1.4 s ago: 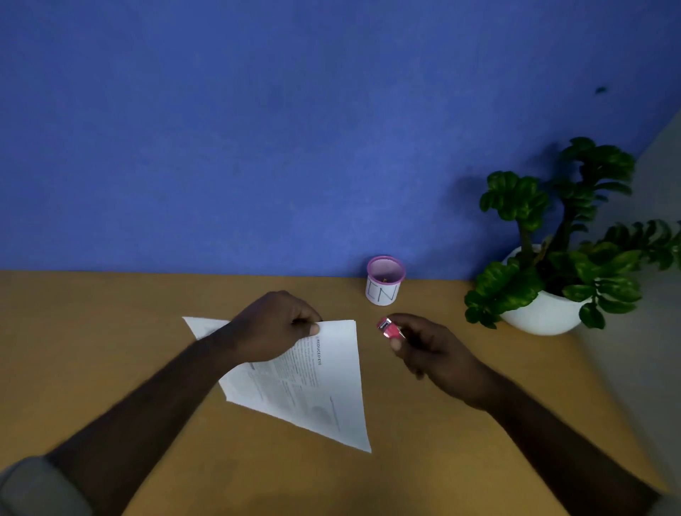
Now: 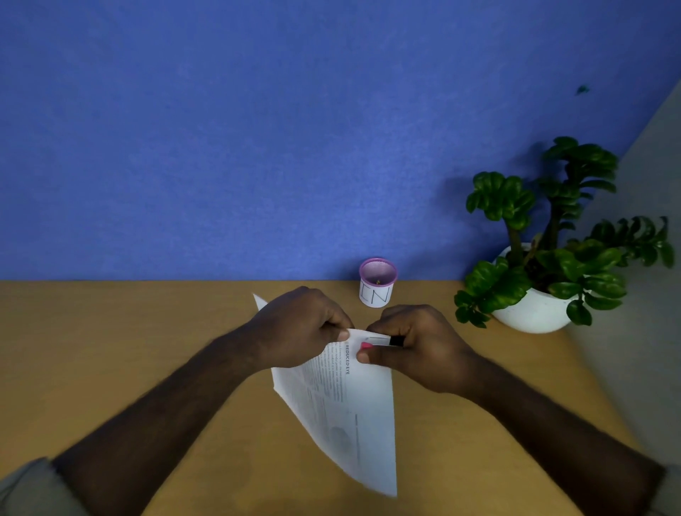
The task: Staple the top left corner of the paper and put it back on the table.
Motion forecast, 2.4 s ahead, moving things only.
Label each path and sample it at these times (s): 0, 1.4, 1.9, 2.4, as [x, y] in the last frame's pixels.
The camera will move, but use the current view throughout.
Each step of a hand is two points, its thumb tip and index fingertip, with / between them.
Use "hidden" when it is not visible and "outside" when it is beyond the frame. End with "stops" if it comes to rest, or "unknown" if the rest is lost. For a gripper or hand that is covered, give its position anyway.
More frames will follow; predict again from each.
printed white paper sheets: [332, 392] [324, 340] [318, 324] [308, 326]
small pink stapler: [383, 343] [433, 417] hidden hidden
left hand: [348, 329]/[356, 336] [277, 288]/[294, 288] [259, 275]/[275, 275] [259, 348]/[275, 340]
right hand: [358, 353]/[360, 349] [393, 348]/[405, 340] [358, 339]/[353, 324] [337, 338]/[342, 326]

